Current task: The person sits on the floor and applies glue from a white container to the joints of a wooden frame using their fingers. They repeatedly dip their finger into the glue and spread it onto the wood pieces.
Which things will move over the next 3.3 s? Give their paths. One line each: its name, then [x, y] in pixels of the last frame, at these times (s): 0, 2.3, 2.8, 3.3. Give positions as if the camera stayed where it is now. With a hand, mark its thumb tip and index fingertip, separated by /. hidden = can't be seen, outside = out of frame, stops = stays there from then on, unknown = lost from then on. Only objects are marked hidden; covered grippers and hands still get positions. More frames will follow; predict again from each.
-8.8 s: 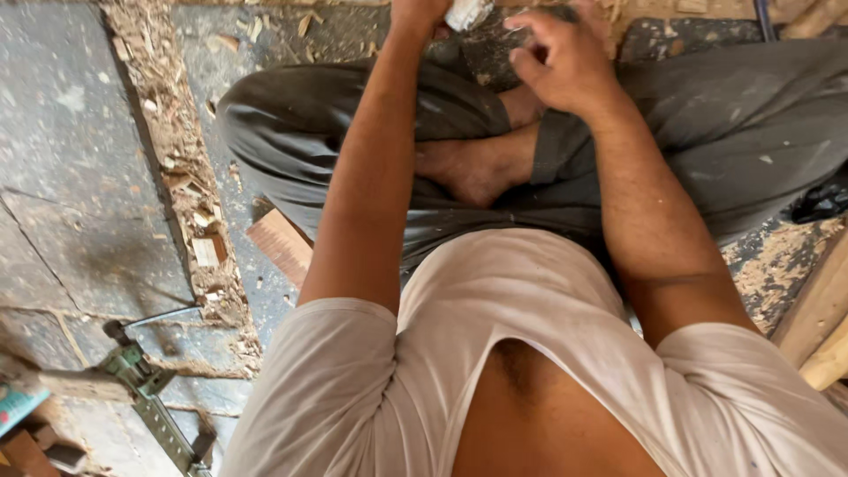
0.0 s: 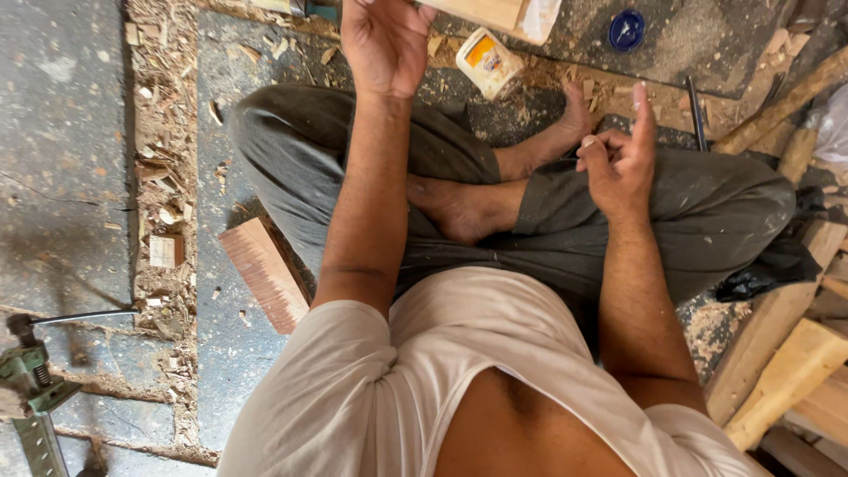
right hand: [591, 143]/[640, 94] [555, 107]/[591, 53] [541, 109]/[575, 53] [515, 111]/[543, 49]

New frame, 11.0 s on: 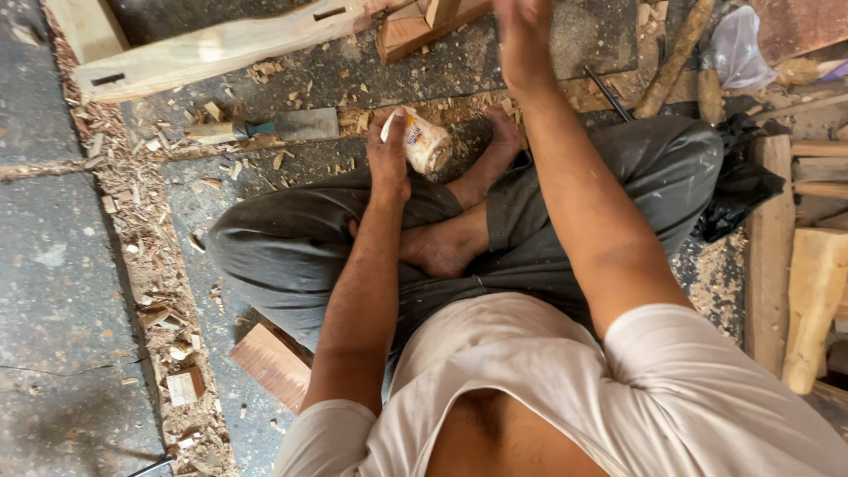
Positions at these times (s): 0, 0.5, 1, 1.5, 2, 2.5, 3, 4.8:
white glue container: [420, 140] [421, 156] [413, 155] [417, 155] [418, 161] [419, 159] [423, 157] [426, 152]
left hand: [397, 113]/[397, 112] [402, 127]/[400, 126] [392, 128]/[393, 125] [398, 127]/[397, 125] [399, 132]/[400, 131] [401, 130]/[398, 129] [403, 128]/[402, 128] [403, 121]/[405, 122]

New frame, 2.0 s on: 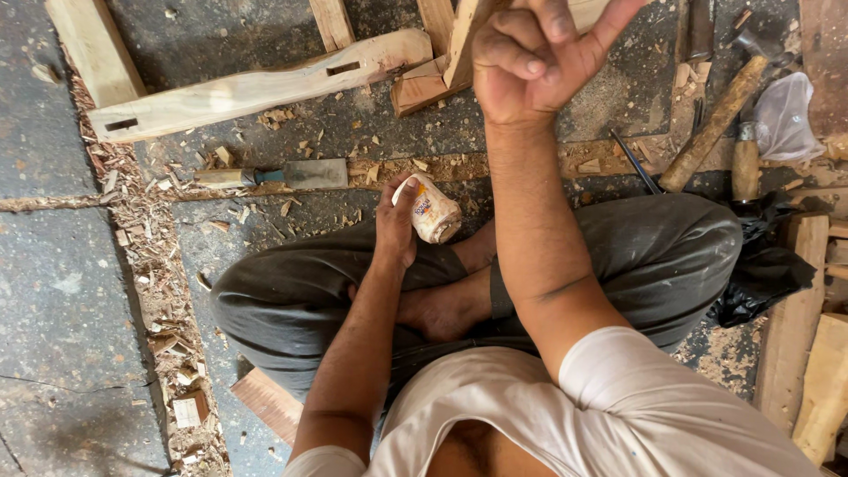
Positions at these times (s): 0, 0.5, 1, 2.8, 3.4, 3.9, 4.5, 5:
white glue container: [428, 208] [429, 206] [433, 205] [436, 201] [443, 196] [439, 193] [431, 176] [444, 179]
round blue lid: [546, 88] [546, 88] [546, 88] [546, 88] [546, 88] [546, 88] [492, 191] [475, 184]
left hand: [410, 180]/[411, 174] [411, 179]/[410, 172] [413, 177]/[414, 171] [414, 173]/[417, 166] [421, 168]/[424, 162] [410, 170]/[424, 162] [385, 167]/[412, 153] [398, 168]/[421, 156]
right hand: outside [648, 11]/outside [571, 31]/outside [557, 10]/[494, 36] [647, 39]/[563, 24] unknown

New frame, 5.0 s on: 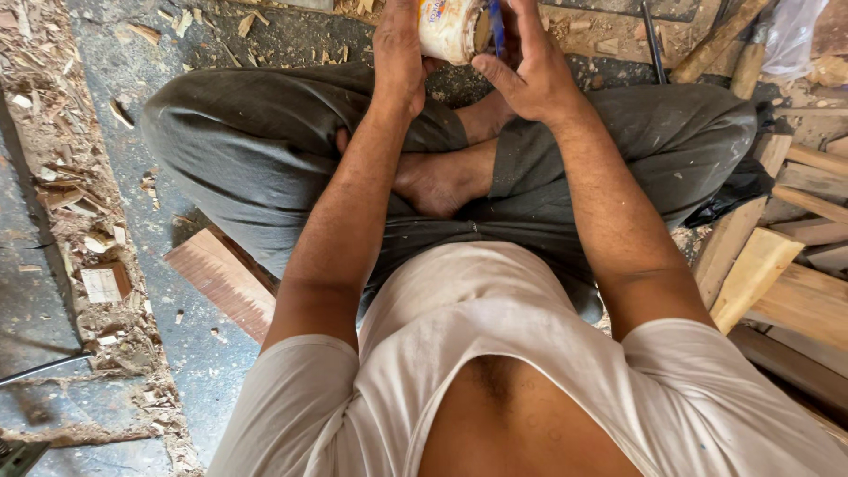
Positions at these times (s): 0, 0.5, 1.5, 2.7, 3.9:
white glue container: [452, 27] [463, 41] [446, 135] hidden hidden
round blue lid: [498, 27] [489, 50] hidden hidden hidden
left hand: outside [422, 7]/[434, 3] [438, 70]/[459, 83] [349, 1]/outside outside
right hand: [476, 67]/outside [484, 82]/[490, 23] [464, 166]/[453, 131] unknown

